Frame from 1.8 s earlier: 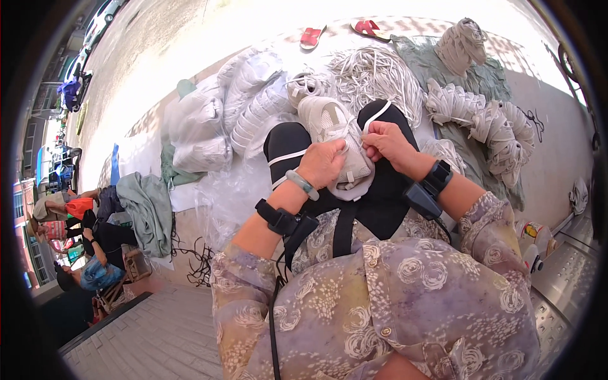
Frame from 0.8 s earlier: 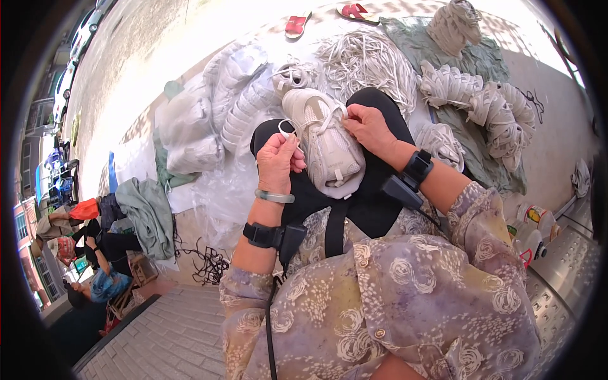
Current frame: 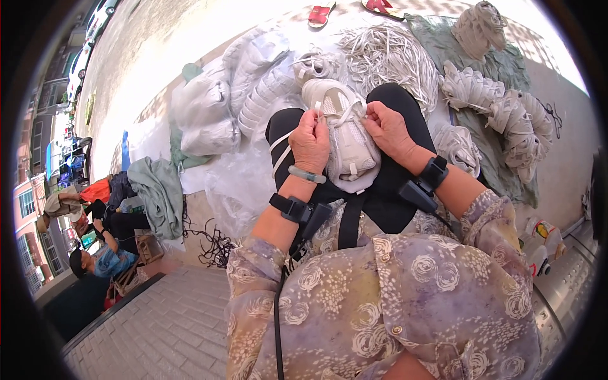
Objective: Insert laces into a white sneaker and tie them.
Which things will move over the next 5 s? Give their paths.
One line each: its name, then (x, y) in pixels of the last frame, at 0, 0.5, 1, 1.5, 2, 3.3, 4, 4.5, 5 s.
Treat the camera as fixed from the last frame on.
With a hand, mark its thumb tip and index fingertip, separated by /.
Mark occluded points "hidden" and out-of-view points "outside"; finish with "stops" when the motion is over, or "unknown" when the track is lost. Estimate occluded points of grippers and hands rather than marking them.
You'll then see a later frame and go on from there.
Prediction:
white shoelace: (342, 115) (343, 115) (342, 116) (336, 117) (330, 116) (337, 121) (338, 119) (344, 125) (349, 123)
left hand: (322, 116)/(321, 118) (320, 121)/(320, 116) (326, 121)/(316, 115) (335, 144)/(324, 130) (327, 140)/(331, 126) (310, 107)/(300, 95) (326, 116)/(331, 117) (314, 120)/(317, 121) (332, 132)/(327, 125)
right hand: (363, 121)/(366, 114) (365, 121)/(366, 113) (366, 119)/(367, 111) (343, 136)/(344, 134) (338, 134)/(340, 130) (383, 137)/(376, 118) (357, 134)/(350, 119) (401, 128)/(400, 127) (428, 160)/(433, 148)

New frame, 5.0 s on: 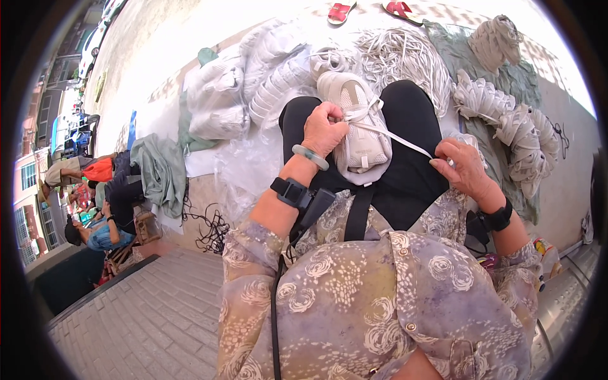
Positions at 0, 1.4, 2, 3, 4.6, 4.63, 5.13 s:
white sneaker: (354, 126) (348, 106) (352, 106) (353, 128) stops
left hand: (344, 127)/(339, 120) (378, 110)/(375, 105) (386, 109)/(375, 91) (259, 163)/(253, 164) (352, 136)/(361, 122) (351, 136)/(360, 122) (317, 157)/(321, 137)
right hand: (435, 161)/(441, 150) (384, 118)/(386, 115) (385, 122)/(377, 117) (375, 104)/(383, 88) (370, 117)/(376, 120) (370, 117)/(376, 120) (367, 113)/(372, 117)

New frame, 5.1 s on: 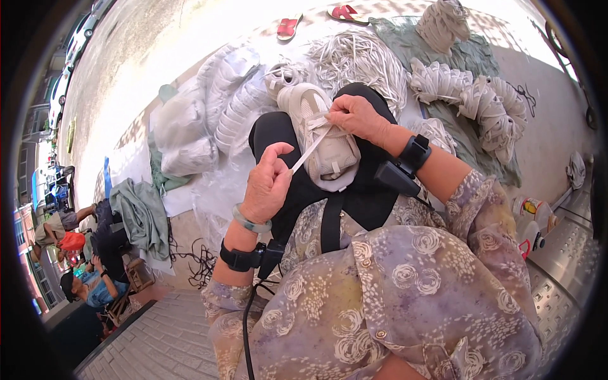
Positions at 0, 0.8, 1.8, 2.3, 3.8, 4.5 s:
left hand: (286, 169)/(286, 149) (275, 229)/(280, 212) (198, 193)/(197, 189) (149, 224)/(148, 225) (282, 135)/(294, 147) (276, 137)/(285, 147)
right hand: (328, 117)/(334, 120) (332, 114)/(332, 115) (388, 125)/(388, 124) (490, 103)/(489, 98) (340, 120)/(339, 121) (342, 120)/(342, 120)

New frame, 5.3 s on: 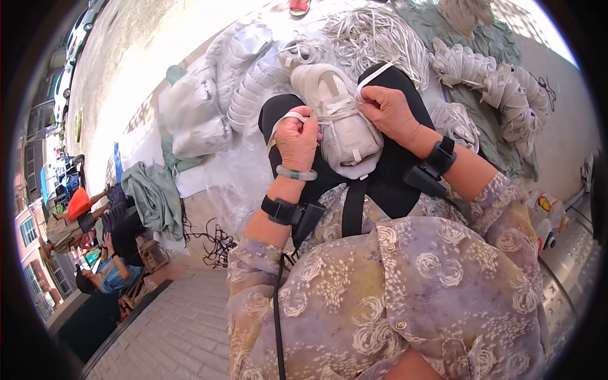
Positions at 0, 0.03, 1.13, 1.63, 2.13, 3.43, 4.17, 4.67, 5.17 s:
white sneaker: (339, 120) (339, 120) (350, 104) (353, 102) (364, 102) (338, 114) (335, 119) stops
white shoelace: (337, 108) (337, 108) (332, 98) (332, 95) (346, 96) (325, 94) (318, 98) (318, 97) (332, 110)
left hand: (313, 116)/(311, 113) (315, 116)/(313, 112) (342, 109)/(340, 98) (353, 111)/(343, 98) (361, 119)/(362, 116) (300, 118)/(287, 129) (298, 133)/(287, 139) (297, 133)/(286, 140) (319, 144)/(308, 146)
right hand: (362, 104)/(365, 103) (363, 104)/(366, 103) (383, 99)/(380, 96) (392, 94)/(395, 90) (391, 115)/(396, 106) (506, 221)/(512, 227) (479, 225)/(495, 243) (486, 230)/(489, 237) (462, 133)/(457, 130)

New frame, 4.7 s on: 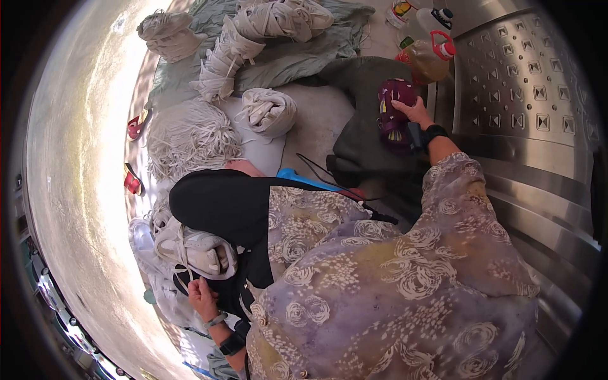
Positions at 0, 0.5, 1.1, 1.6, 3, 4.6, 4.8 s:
white shoelace: (182, 249) (196, 237) (197, 236) (193, 266) (197, 249) (190, 247) (187, 248)
purple patterned pouch: (397, 109) (404, 100) (347, 63) (302, 76) (301, 62) stops
dark green sweater: (366, 123) (366, 123) (366, 123) (366, 123) hidden (86, 292) (127, 339)
left hand: (200, 277)/(204, 284) (211, 269)/(213, 274) (214, 273)/(216, 277) (212, 301)/(218, 306) (216, 279)/(216, 284) (189, 303)/(193, 302) (180, 371)/(172, 349)
right hand: (394, 104)/(410, 97) (282, 96)/(279, 98) (222, 116)/(226, 117) (313, 66)/(319, 64) (279, 140)/(269, 148) unknown

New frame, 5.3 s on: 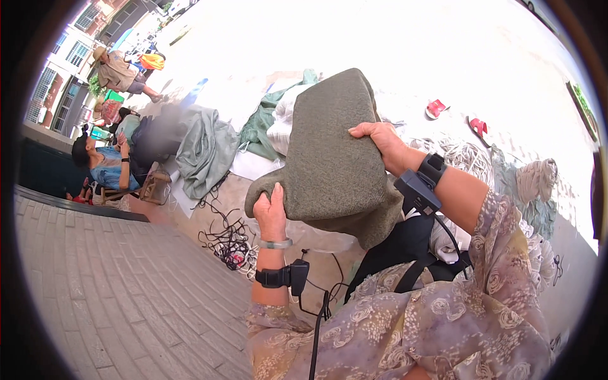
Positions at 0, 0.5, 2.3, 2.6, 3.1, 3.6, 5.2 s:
dark green sweater: (333, 157) (283, 119) (517, 358) outside (513, 373) stops
small wooden stool: hidden (341, 167) hidden hidden (459, 301) (244, 198) hidden
left hand: (273, 184)/(279, 183) (206, 98)/(213, 115) (534, 239)/(525, 241) (542, 243)/(533, 242) (534, 192)/(523, 196) (281, 226)/(278, 230) unknown
right hand: (352, 128)/(348, 131) (308, 54)/(310, 60) unknown

